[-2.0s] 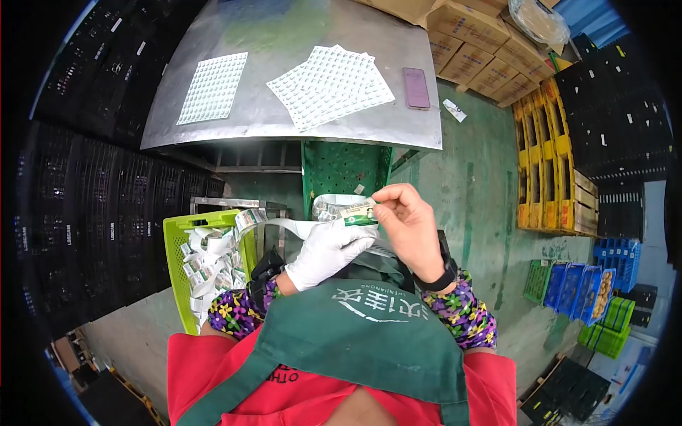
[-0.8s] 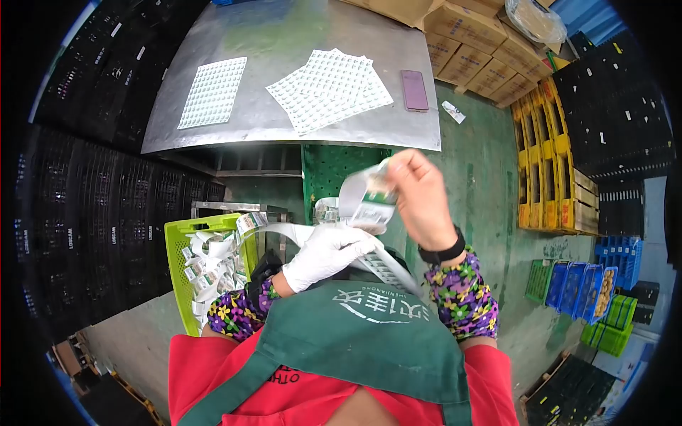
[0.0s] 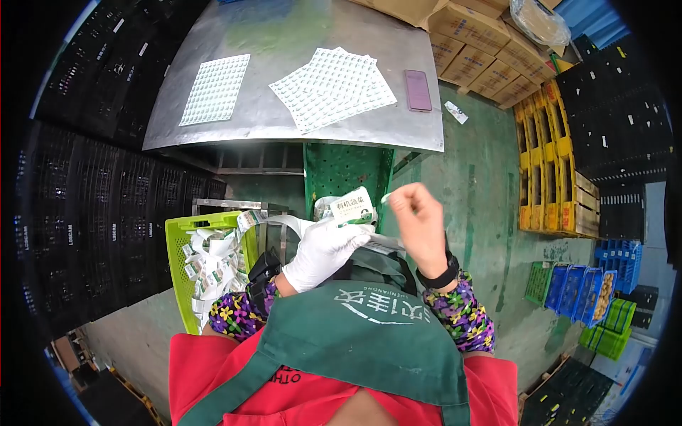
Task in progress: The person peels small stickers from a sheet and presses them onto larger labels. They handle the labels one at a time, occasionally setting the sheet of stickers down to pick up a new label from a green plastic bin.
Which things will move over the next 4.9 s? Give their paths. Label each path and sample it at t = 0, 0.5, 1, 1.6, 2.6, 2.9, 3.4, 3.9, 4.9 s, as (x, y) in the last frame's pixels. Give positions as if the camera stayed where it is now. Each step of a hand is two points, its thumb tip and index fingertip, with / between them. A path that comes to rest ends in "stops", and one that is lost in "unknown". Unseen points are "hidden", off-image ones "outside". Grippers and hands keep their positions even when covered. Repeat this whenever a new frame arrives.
long strip of green and white labels: (352, 208) (352, 215) (321, 181) (335, 192) (331, 182) (330, 182) (382, 202) (360, 203) (356, 214)
folded white sheet of small stickers: (382, 244) (380, 245) (363, 223) (374, 218) (379, 223) (376, 225) (405, 274) (385, 241) (384, 248)
left hand: (366, 239)/(368, 230) (367, 244)/(370, 232) (312, 191)/(320, 188) (330, 197)/(337, 187) (328, 192)/(332, 186) (332, 190)/(337, 186) (383, 250)/(388, 251) (370, 241)/(373, 233) (370, 244)/(371, 241)
right hand: (388, 201)/(392, 201) (375, 212)/(383, 201) (434, 219)/(432, 205) (432, 224)/(442, 199) (437, 215)/(442, 210) (429, 219)/(430, 213) (397, 170)/(395, 174) (380, 209)/(384, 213) (378, 212)/(386, 203)

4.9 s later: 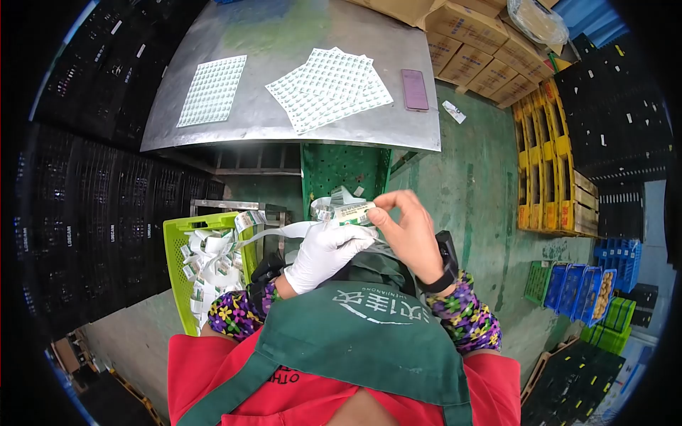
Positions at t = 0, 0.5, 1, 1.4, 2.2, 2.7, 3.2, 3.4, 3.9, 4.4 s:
long strip of green and white labels: (353, 213) (358, 208) (336, 195) (329, 185) (379, 202) (352, 210) (366, 199) (352, 212) (370, 201) (352, 211)
folded white sheet of small stickers: (380, 247) (384, 255) (364, 232) (365, 226) (396, 276) (381, 247) (393, 269) (379, 248) (397, 269) (378, 241)
left hand: (367, 243)/(368, 240) (365, 244)/(368, 240) (345, 224)/(348, 216) (332, 202)/(335, 197) (372, 256)/(377, 255) (367, 245)/(368, 235) (375, 258)/(378, 254) (368, 249)/(369, 236) (377, 263)/(378, 258) (371, 246)/(370, 233)
right hand: (374, 211)/(382, 202) (385, 204)/(386, 188) (403, 220)/(410, 205) (418, 228)/(424, 222) (395, 162)/(392, 166) (371, 209)/(377, 212) (391, 173)/(388, 176) (375, 205)/(377, 191) (376, 186)/(373, 191) (379, 211)/(376, 199)

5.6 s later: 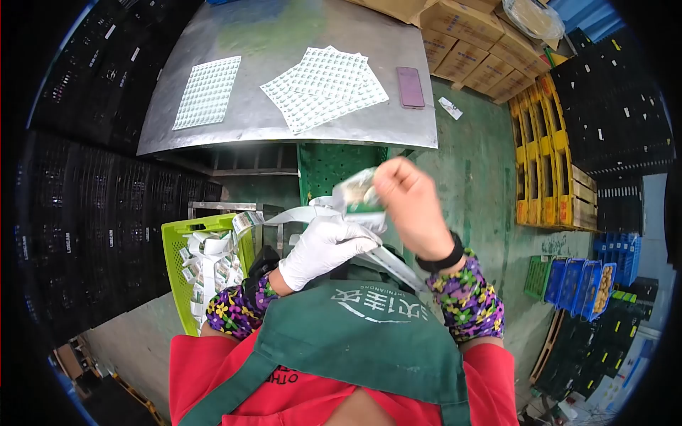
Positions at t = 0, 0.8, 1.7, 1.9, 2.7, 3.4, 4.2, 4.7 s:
long strip of green and white labels: (359, 199) (356, 207) (347, 213) (346, 215) (335, 210) (358, 205) (387, 199) (384, 200)
folded white sheet of small stickers: (390, 264) (388, 257) (367, 257) (376, 253) (366, 243) (387, 263) (405, 263) (405, 237)
left hand: (370, 244)/(373, 239) (371, 254)/(372, 245) (363, 247)/(361, 238) (359, 243)/(359, 232) (351, 225)/(353, 232) (367, 252)/(373, 248) (388, 251)/(393, 249) (395, 234)/(402, 218)
right hand: (376, 180)/(377, 184) (369, 205)/(370, 211) (364, 225)/(373, 214) (380, 211)/(388, 198) (375, 219)/(380, 220) (392, 177)/(395, 183) (402, 177)/(399, 183) (405, 201)/(415, 203)

